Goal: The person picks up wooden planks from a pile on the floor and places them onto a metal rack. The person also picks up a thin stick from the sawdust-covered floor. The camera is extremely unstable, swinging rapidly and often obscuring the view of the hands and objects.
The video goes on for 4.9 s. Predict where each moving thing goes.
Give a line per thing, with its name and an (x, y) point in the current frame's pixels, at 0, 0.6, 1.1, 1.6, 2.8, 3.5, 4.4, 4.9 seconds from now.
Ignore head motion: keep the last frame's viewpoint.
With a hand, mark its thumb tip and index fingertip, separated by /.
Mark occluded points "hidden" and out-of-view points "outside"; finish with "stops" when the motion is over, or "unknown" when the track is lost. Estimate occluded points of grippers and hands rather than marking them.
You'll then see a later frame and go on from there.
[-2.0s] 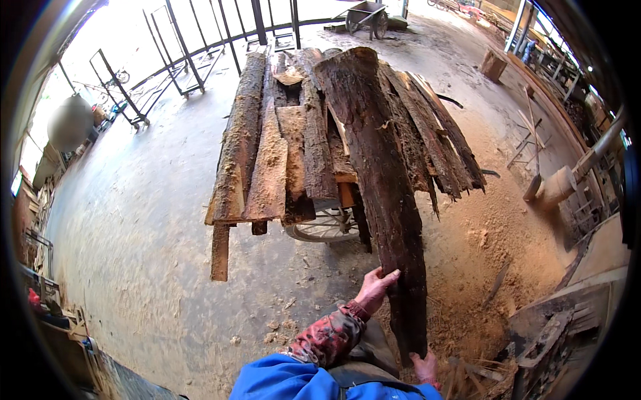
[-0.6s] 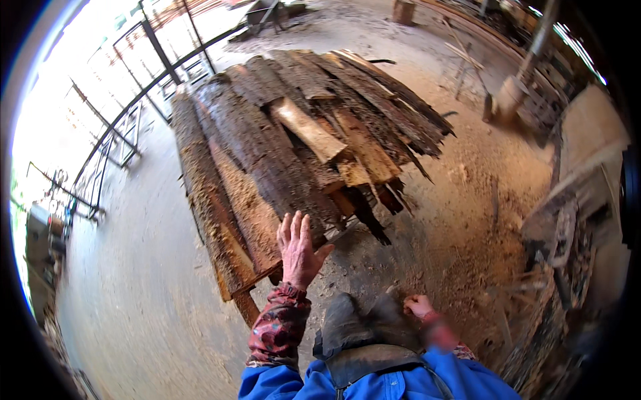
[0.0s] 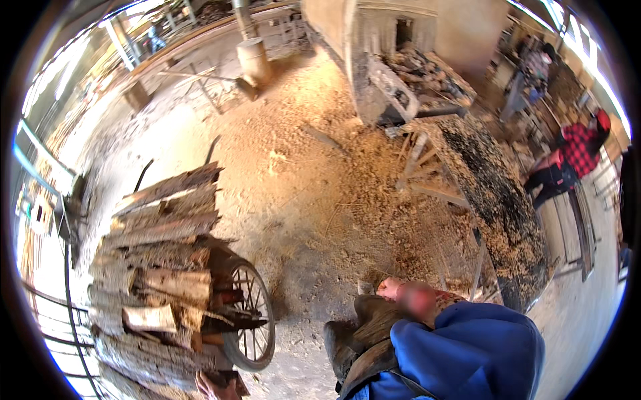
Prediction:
sawdust-covered tapered plank: hidden hidden hidden hidden hidden hidden (404, 141) (360, 141)
left hand: (234, 382)/(200, 373) (250, 346)/(232, 340) (310, 330)/(309, 333) (290, 273)/(291, 279) (283, 174)/(284, 176) (319, 171)/(318, 173) (330, 165)/(329, 166) (327, 165)/(327, 167)
right hand: (376, 293)/(381, 295) (404, 278)/(407, 281) (403, 268)/(406, 272) (397, 250)/(397, 253) (354, 159)/(357, 162) (398, 166)/(401, 169) (398, 156)/(408, 162) (366, 152)/(371, 153)

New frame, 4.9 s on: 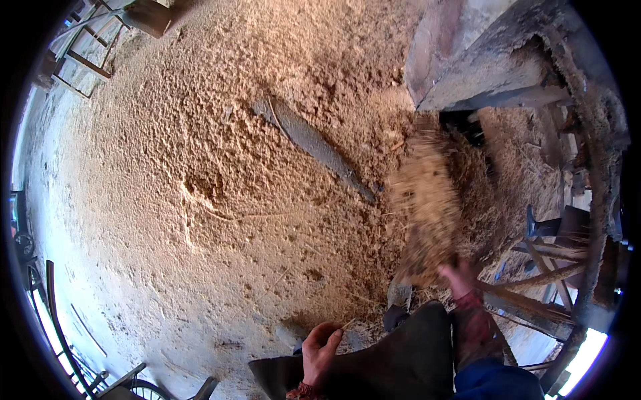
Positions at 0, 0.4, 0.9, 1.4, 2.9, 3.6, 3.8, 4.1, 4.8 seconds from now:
sawdust-covered tapered plank: (426, 205) (252, 259) (237, 278) (228, 279) hidden hidden hidden hidden hidden
thin grey wood slat with a thin stick: (312, 145) (312, 145) (312, 145) (305, 149) outside outside hidden hidden hidden
left hand: (340, 334)/(335, 325) (287, 326)/(289, 319) (266, 342)/(260, 333) (274, 342)/(261, 332) unknown
right hand: (442, 266)/(444, 252) (315, 317)/(312, 301) (348, 184)/(359, 165) (331, 207)/(337, 196) outside unknown

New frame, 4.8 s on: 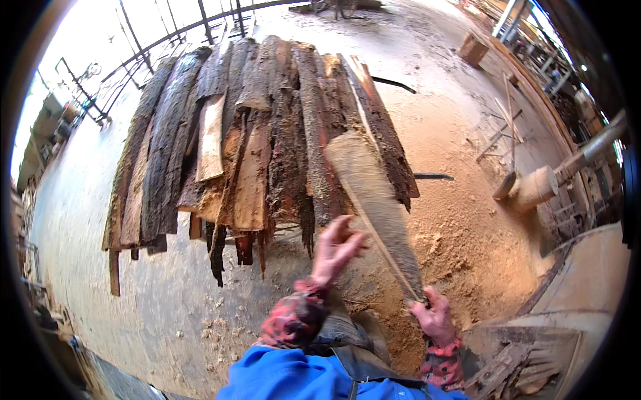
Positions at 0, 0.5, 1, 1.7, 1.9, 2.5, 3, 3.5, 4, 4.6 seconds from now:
thin grey wood slat with a thin stick: (376, 210) (338, 237) (340, 132) hidden hidden hidden hidden hidden hidden hidden
left hand: (361, 234)/(355, 217) (316, 217)/(333, 191) (302, 171)/(295, 149) (245, 168)/(231, 156) (280, 169)/(269, 155) (378, 209)/(374, 197) (411, 272)/(409, 264) (359, 297)/(353, 293) (327, 300)/(326, 299) (326, 328)/(321, 327)
right hand: (415, 303)/(418, 298) (390, 299)/(391, 287) (523, 292)/(523, 289) (391, 339)/(390, 342) (379, 341)/(379, 345) (356, 377)/(352, 378) (344, 391)/(337, 392) (305, 395)/(301, 392) (273, 388)/(270, 384) outside

